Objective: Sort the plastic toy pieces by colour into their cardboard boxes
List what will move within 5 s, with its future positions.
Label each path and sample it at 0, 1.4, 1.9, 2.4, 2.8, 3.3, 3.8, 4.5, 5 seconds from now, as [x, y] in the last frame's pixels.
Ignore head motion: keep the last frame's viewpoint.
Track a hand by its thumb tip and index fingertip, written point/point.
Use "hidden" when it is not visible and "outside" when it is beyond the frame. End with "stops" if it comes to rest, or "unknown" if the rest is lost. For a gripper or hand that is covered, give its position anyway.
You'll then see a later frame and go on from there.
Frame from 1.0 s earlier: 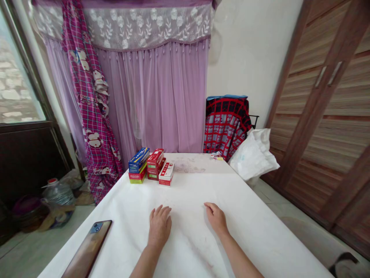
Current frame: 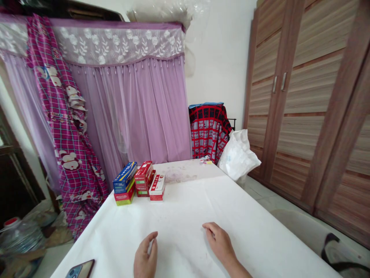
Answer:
blue cardboard box: [125, 177] [126, 175] [121, 184] [149, 218] [171, 226] [171, 224] [171, 225] stops
left hand: [154, 240]/[155, 234] [121, 184]/[113, 184] [111, 192]/[103, 192] [130, 242]/[121, 233] [143, 242]/[139, 225] [148, 240]/[143, 224] [147, 239]/[145, 222] [147, 231]/[145, 224] [147, 226]/[145, 223]

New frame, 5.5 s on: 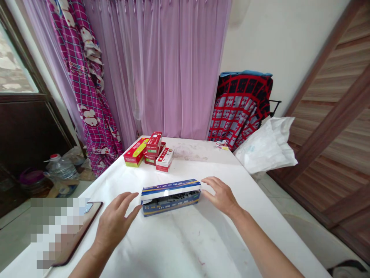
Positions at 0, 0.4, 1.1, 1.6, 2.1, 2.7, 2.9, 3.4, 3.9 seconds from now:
left hand: [139, 203]/[137, 194] [139, 197]/[141, 194] [145, 170]/[142, 169] [148, 186]/[148, 187] [155, 191]/[151, 187] [140, 202]/[145, 190] [139, 198]/[145, 194] [146, 199]/[147, 195] [153, 194]/[149, 192]
right hand: [204, 188]/[200, 182] [203, 188]/[197, 185] [189, 165]/[188, 165] [191, 182]/[187, 180] [188, 185]/[188, 183] [200, 182]/[189, 180] [195, 182]/[189, 181] [196, 188]/[193, 184] [201, 186]/[193, 184]

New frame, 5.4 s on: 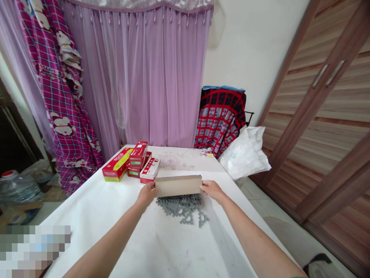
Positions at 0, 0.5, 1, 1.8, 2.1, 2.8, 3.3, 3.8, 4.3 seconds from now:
blue cardboard box: [178, 186] [176, 182] [186, 167] [192, 158] stops
red and lime-green cardboard box: [118, 164] [118, 164] [118, 164] [118, 164] [118, 164] [117, 163] [99, 199] [130, 216] [134, 214]
left hand: [162, 188]/[159, 185] [156, 186]/[154, 179] [167, 162]/[165, 163] [139, 187]/[139, 186] [135, 187]/[137, 188] [111, 170]/[101, 170] [86, 221]/[61, 215] [90, 248]/[88, 217] [95, 231]/[104, 199]
right hand: [200, 189]/[197, 189] [202, 184]/[197, 177] [209, 170]/[208, 164] [205, 167]/[205, 172] [210, 182]/[209, 183] [212, 188]/[211, 188] [212, 191]/[211, 191] [214, 198]/[212, 197] [173, 194]/[169, 192]

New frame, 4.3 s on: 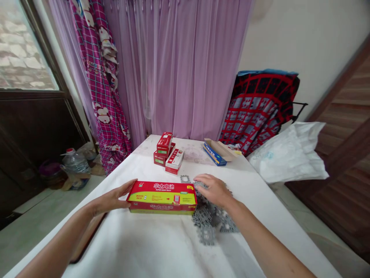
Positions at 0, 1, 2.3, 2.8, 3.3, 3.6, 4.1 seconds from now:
left hand: [132, 204]/[137, 179] [141, 203]/[142, 189] [134, 203]/[136, 187] [138, 169]/[135, 173] [143, 165]/[141, 165] [142, 178]/[142, 180] [140, 187]/[140, 182]
right hand: [199, 186]/[194, 183] [194, 204]/[192, 194] [199, 206]/[191, 198] [195, 173]/[194, 178] [193, 166]/[192, 166] [191, 182]/[192, 181] [193, 183]/[192, 184]

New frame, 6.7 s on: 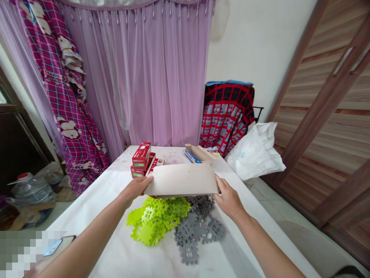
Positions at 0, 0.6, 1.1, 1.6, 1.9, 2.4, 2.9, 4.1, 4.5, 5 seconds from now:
red and lime-green cardboard box: [182, 181] [176, 167] [173, 159] [174, 157] [171, 155] stops
red box with yellow ring logo: [141, 155] [141, 155] [141, 155] [141, 155] [141, 155] [140, 151] hidden [223, 176] [197, 188] [183, 201]
bunch of lime-green plastic pieces: [157, 218] [157, 218] [157, 218] [157, 218] [157, 218] [157, 218] [157, 218] [173, 202] [162, 209] [162, 209]
left hand: [156, 175]/[154, 183] [124, 184]/[127, 185] [112, 205]/[115, 203] [110, 205]/[113, 204] [111, 205]/[114, 204] [110, 206]/[113, 203] [111, 205]/[115, 201] [178, 213]/[181, 199] [168, 203]/[169, 201] [180, 210]/[171, 199]

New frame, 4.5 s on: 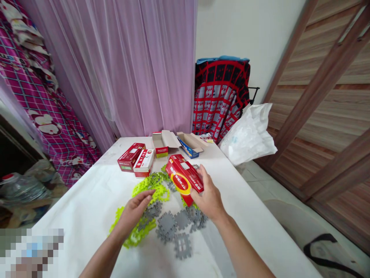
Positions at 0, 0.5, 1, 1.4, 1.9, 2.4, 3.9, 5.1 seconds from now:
red box with yellow ring logo: [184, 178] [171, 192] [169, 192] [170, 185] [172, 194] [172, 194] [173, 200] [173, 198]
left hand: [152, 196]/[156, 193] [165, 202]/[159, 190] [165, 215]/[155, 185] [159, 203]/[153, 178] [148, 203]/[151, 187] [148, 205]/[152, 198] [153, 201]/[153, 193] [153, 201]/[155, 190]
right hand: [193, 190]/[200, 165] [184, 195]/[184, 181] [190, 184]/[186, 177] [190, 170]/[185, 170] [193, 189]/[186, 179] [193, 191]/[186, 186] [189, 187]/[183, 181] [192, 192]/[188, 175]

